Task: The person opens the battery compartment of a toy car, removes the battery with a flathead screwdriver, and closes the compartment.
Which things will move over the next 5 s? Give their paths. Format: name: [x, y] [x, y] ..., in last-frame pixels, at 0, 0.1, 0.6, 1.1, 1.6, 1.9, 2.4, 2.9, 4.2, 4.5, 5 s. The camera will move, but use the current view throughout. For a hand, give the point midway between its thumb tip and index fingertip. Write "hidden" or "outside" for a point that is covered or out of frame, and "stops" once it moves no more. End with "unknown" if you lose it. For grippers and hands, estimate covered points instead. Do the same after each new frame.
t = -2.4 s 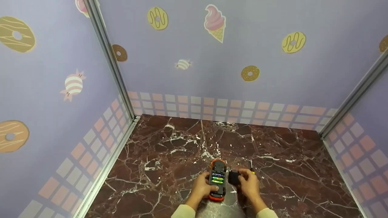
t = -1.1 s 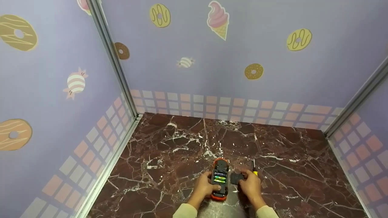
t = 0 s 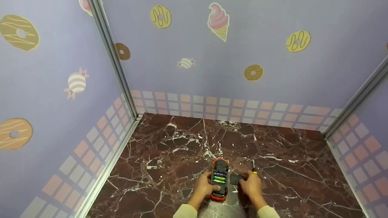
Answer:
yellow-handled screwdriver: [255, 172] [255, 172] [255, 172] [255, 172] [256, 178] [255, 178] [255, 178] [254, 176] [248, 176] [247, 180] [243, 179]
right hand: [241, 175] [241, 174] [243, 173] [249, 173] [253, 176] [252, 176] [253, 176] [253, 176] [248, 175] [246, 178] [244, 179]

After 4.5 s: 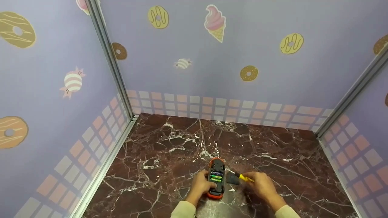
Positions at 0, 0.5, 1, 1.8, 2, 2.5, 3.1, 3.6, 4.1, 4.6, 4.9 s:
yellow-handled screwdriver: [243, 177] [240, 177] [236, 172] [230, 169] [228, 169] [228, 168] [237, 172] stops
right hand: [242, 177] [240, 177] [241, 172] [234, 168] [231, 167] [232, 167] [241, 171] [239, 175] stops

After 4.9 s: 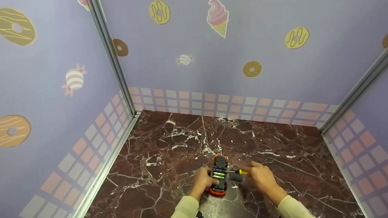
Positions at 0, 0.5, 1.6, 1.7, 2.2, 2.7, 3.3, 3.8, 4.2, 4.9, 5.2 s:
yellow-handled screwdriver: [242, 172] [239, 172] [240, 172] [241, 173] [243, 178] [244, 175] [243, 176] [240, 177] [237, 175] [231, 172] [240, 176]

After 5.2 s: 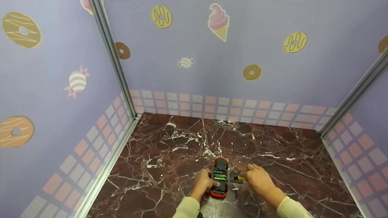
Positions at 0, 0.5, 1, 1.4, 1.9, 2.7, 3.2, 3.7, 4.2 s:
yellow-handled screwdriver: [240, 177] [243, 182] [242, 180] [247, 174] [243, 177] [248, 177] [256, 177] [260, 175] [264, 177]
right hand: [241, 176] [242, 180] [240, 180] [246, 173] [242, 176] [249, 174] [259, 175] [260, 177] [264, 179]

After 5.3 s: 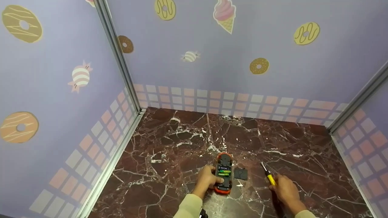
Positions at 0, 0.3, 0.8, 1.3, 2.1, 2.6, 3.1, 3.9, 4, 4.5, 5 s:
right hand: [269, 182] [269, 181] [269, 176] [252, 171] [230, 175] stops

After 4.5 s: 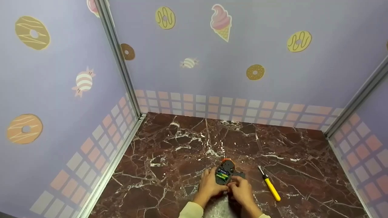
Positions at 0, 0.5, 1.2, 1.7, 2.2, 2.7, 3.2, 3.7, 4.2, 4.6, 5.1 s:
dark blue battery: [224, 173] [224, 173] [224, 172] [224, 172] [225, 172] [223, 170] [223, 171] [226, 171] [232, 172] [236, 173] [242, 174]
right hand: [229, 178] [228, 178] [228, 172] [227, 170] [226, 167] [223, 165] [222, 167] [226, 168] [233, 170] [238, 171] [243, 173]

